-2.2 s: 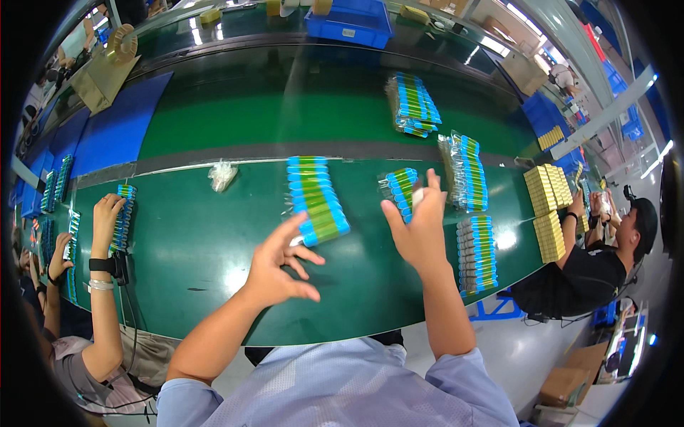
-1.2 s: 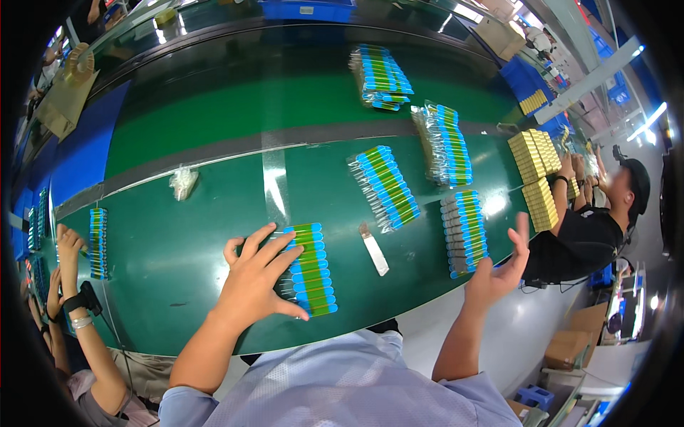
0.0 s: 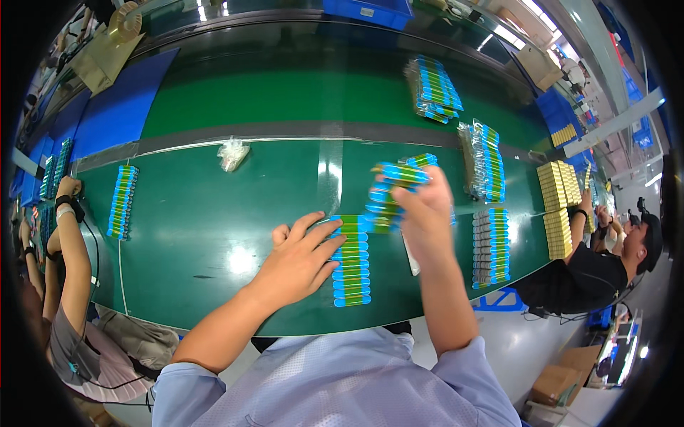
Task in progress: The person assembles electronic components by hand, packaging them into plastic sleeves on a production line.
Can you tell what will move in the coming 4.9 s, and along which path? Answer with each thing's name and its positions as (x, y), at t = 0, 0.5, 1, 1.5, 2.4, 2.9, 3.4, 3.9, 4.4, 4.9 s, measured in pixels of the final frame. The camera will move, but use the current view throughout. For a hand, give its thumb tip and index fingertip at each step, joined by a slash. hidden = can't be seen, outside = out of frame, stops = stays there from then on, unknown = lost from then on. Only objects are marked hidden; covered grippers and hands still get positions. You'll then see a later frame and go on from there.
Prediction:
blue-green strip of pieces with yellow back: (392, 196) (355, 183) (357, 183) (355, 180) (346, 176) stops
blue-green strip of pieces with yellow back: (492, 247) (492, 247) (492, 247) (492, 247) (492, 247) (490, 249) (543, 236) (538, 264) (398, 132) (354, 103)
short yellow-backed strip of pieces: hidden hidden hidden hidden hidden hidden (518, 230) (460, 222) stops
left hand: (334, 265)/(342, 240) (335, 267)/(343, 242) (332, 267)/(342, 242) (331, 268)/(341, 242) (330, 265)/(339, 237) (341, 272)/(337, 209) (353, 187)/(358, 156) (348, 185)/(350, 155) (344, 185)/(344, 167) (346, 188)/(349, 158)
right hand: (401, 193)/(415, 170) (356, 179)/(377, 165) (359, 181)/(375, 169) (359, 179)/(373, 171) (365, 108)/(382, 93) (502, 241)/(512, 246) (543, 244)/(553, 240) (542, 252)/(549, 251) (395, 122)/(408, 107) (358, 90)/(371, 85)

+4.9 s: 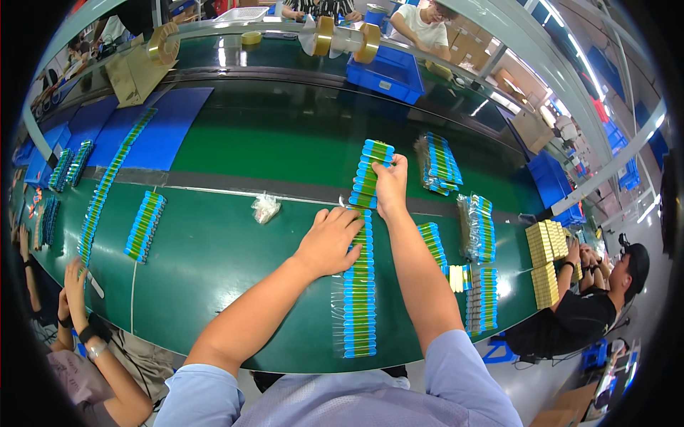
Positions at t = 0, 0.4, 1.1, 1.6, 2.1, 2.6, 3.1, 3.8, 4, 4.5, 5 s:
short yellow-backed strip of pieces: (458, 278) (458, 278) (458, 278) (457, 274) (497, 277) (522, 309) (561, 275) (371, 305) (232, 255) (190, 278) (190, 278)
blue-green strip of pieces with yellow back: hidden hidden hidden (463, 290) (463, 290) (463, 290) (463, 290) (463, 290) (452, 295) (443, 295) (472, 329)
left hand: (359, 248)/(363, 223) (358, 246)/(361, 220) (366, 261)/(362, 223) (358, 261)/(357, 218) (357, 258)/(357, 218) (417, 329)/(440, 285) (409, 288)/(429, 274) (365, 300)/(379, 278) (236, 265)/(237, 241) (425, 278)/(438, 268) (431, 261)/(443, 253)
right hand: (374, 162)/(385, 158) (369, 166)/(380, 161) (443, 174)/(455, 165) (465, 288)/(467, 265) (495, 287)/(501, 277) (525, 307)/(537, 301) (576, 279)/(574, 261) (436, 316)/(456, 294) (448, 301)/(459, 277) (448, 303)/(451, 283) (471, 325)/(483, 314)

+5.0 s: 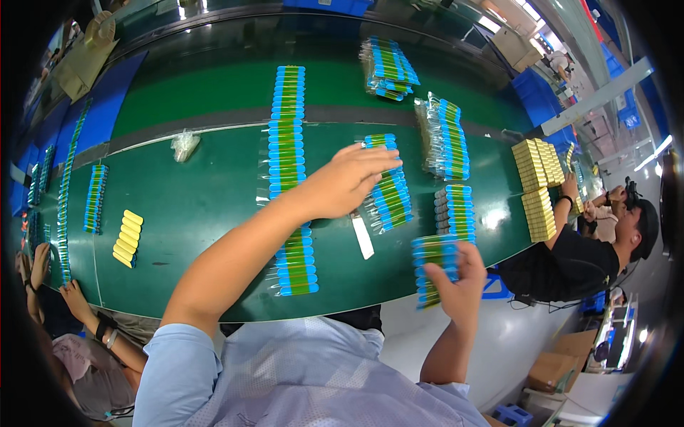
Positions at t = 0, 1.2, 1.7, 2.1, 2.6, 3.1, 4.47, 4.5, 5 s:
white-handled knife blade: (362, 235) (329, 186) (319, 210) (298, 235) (325, 203) (477, 151) (304, 184) (308, 185) (279, 207)
blue-green strip of pieces with yellow back: (295, 256) (269, 264) (275, 255) (276, 275) (280, 256) (408, 194) (383, 185) stops
blue-green strip of pieces with yellow back: (286, 163) (275, 169) (269, 166) (288, 174) (246, 139) (261, 170) (262, 241) (261, 242) (275, 253)
blue-green strip of pieces with yellow back: (289, 93) (277, 89) (269, 88) (283, 94) (236, 89) (263, 98) (267, 150) (266, 150) (276, 154)
blue-green strip of pieces with yellow back: (435, 268) (402, 248) stops
left hand: (377, 179)/(394, 168) (265, 244)/(267, 193) (260, 224)/(260, 193) (271, 241)/(276, 205) (263, 230)/(231, 155) (252, 204)/(245, 196) (252, 209)/(241, 177) (252, 209)/(237, 171) (261, 223)/(248, 167)
right hand: (437, 262)/(453, 247) (336, 200)/(339, 176) (327, 211)/(329, 210) (302, 238)/(296, 228) (293, 232)/(317, 210) (416, 166)/(450, 157) (292, 216)/(319, 192) (302, 213)/(326, 194) (298, 217)/(305, 210)

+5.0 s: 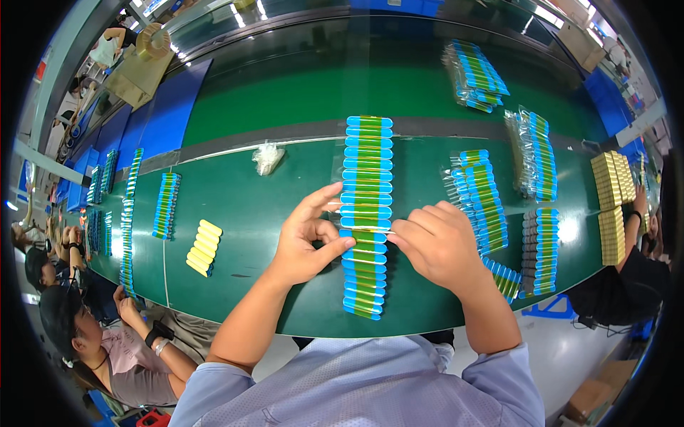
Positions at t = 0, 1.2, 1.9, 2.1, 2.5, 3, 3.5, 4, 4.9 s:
white-handled knife blade: (374, 230) (368, 257) (396, 231) (389, 260) (557, 226) (571, 206) (499, 174) (471, 172) (557, 186)
blue-green strip of pieces with yellow back: (482, 208) (482, 208) (482, 208) (482, 208) (482, 208) (482, 208) (482, 208) (482, 208) (497, 222)
blue-green strip of pieces with yellow back: (364, 273) (363, 289) (353, 260) (366, 263) (495, 193) (518, 183) (462, 189) (451, 198) (508, 186)
blue-green strip of pieces with yellow back: (368, 171) (379, 190) (320, 155) (334, 164) (347, 181) (334, 168) stops
blue-green strip of pieces with yellow back: (499, 276) (499, 276) (499, 276) (499, 276) (499, 276) (499, 276) (499, 276) (499, 276) (454, 265)
left hand: (352, 243)/(340, 185) (356, 268)/(359, 206) (344, 241)/(298, 164) (340, 242)/(308, 175) (361, 220)/(363, 191) (456, 182)/(457, 163) (442, 173)/(450, 153) (432, 197)/(448, 170) (433, 178)/(438, 167)
right hand: (394, 240)/(402, 233) (379, 261)/(391, 254) (405, 234)/(403, 229) (370, 255)/(393, 241) (512, 182)/(539, 193) (542, 163)/(552, 183) (484, 170)/(495, 169) (451, 178)/(471, 167) (524, 173)/(531, 164)

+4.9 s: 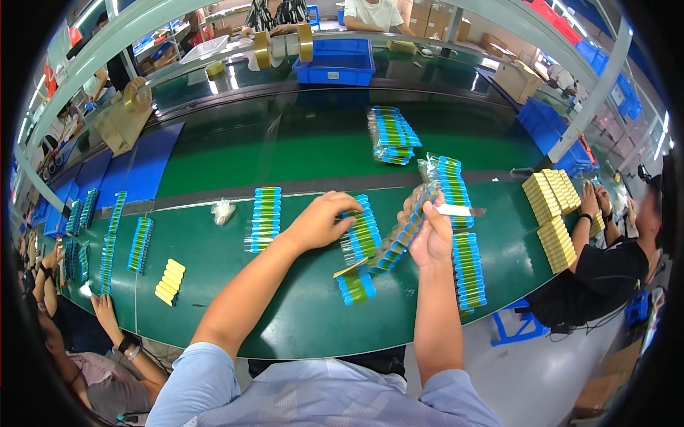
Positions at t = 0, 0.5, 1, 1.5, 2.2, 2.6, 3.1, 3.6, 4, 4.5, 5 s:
white-handled knife blade: (460, 210) (455, 212) (465, 206) (406, 234) (410, 251) (406, 268) (393, 281) (395, 287) (353, 313) (457, 260) (422, 274)
blue-green strip of pieces with yellow back: (393, 246) (386, 241) (398, 234) (341, 259) (345, 254) (334, 260) (326, 248) (316, 232) (323, 282) (373, 261) (383, 271)
blue-green strip of pieces with yellow back: (413, 219) (409, 215) (419, 212) (349, 228) (345, 230) (332, 230) (327, 226) (308, 198) (313, 208) (288, 192) (323, 239)
blue-green strip of pieces with yellow back: (356, 281) (340, 265) (307, 306) (296, 289) stops
left hand: (353, 224)/(358, 215) (349, 264)/(346, 265) (315, 296)/(325, 288) (350, 237)/(343, 197) (328, 220)/(345, 219) (311, 205)/(329, 214) (318, 223)/(337, 215) (291, 185)/(310, 177) (286, 188)/(306, 184) (242, 179)/(254, 168) (307, 226)/(315, 209)
right hand: (423, 205)/(433, 197) (420, 197)/(424, 193) (433, 195)/(429, 185) (358, 226)/(382, 219) (353, 227)/(390, 227) (348, 241)/(384, 239) (346, 248)/(378, 245) (355, 253)/(381, 251) (330, 279)/(355, 272) (393, 266)/(413, 246) (371, 260)/(394, 234)

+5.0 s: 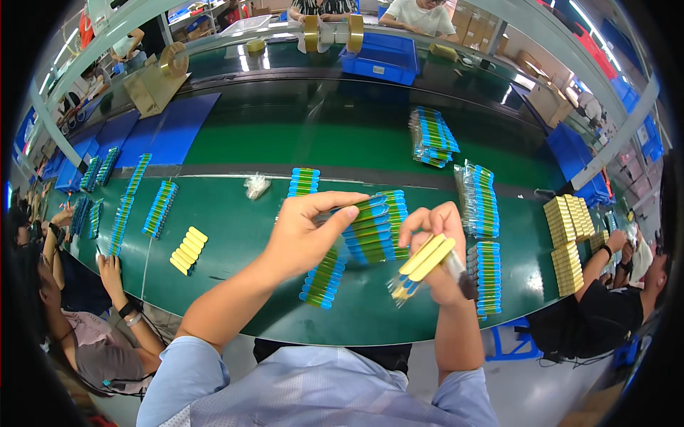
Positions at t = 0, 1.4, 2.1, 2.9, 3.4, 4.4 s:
white-handled knife blade: (460, 273) (438, 243) (406, 220) (402, 268) (380, 296) (413, 244)
blue-green strip of pieces with yellow back: (423, 266) (395, 227) stops
blue-green strip of pieces with yellow back: (369, 226) (394, 211) (396, 227) (396, 219) stops
blue-green strip of pieces with yellow back: (302, 190) (302, 190) (302, 190) (302, 190) (302, 190) (315, 248)
blue-green strip of pieces with yellow back: (325, 274) (325, 274) (325, 274) (351, 250) (393, 260) (382, 278)
left hand: (354, 211)/(363, 196) (387, 201)/(396, 176) (360, 213)/(359, 198) (329, 211)/(329, 214) (361, 291)/(350, 282) (323, 283)/(329, 249)
right hand: (413, 254)/(439, 231) (411, 212)/(436, 204) (417, 207)/(427, 204) (362, 249)/(386, 249) (373, 266)/(342, 275) (389, 251)/(376, 258)

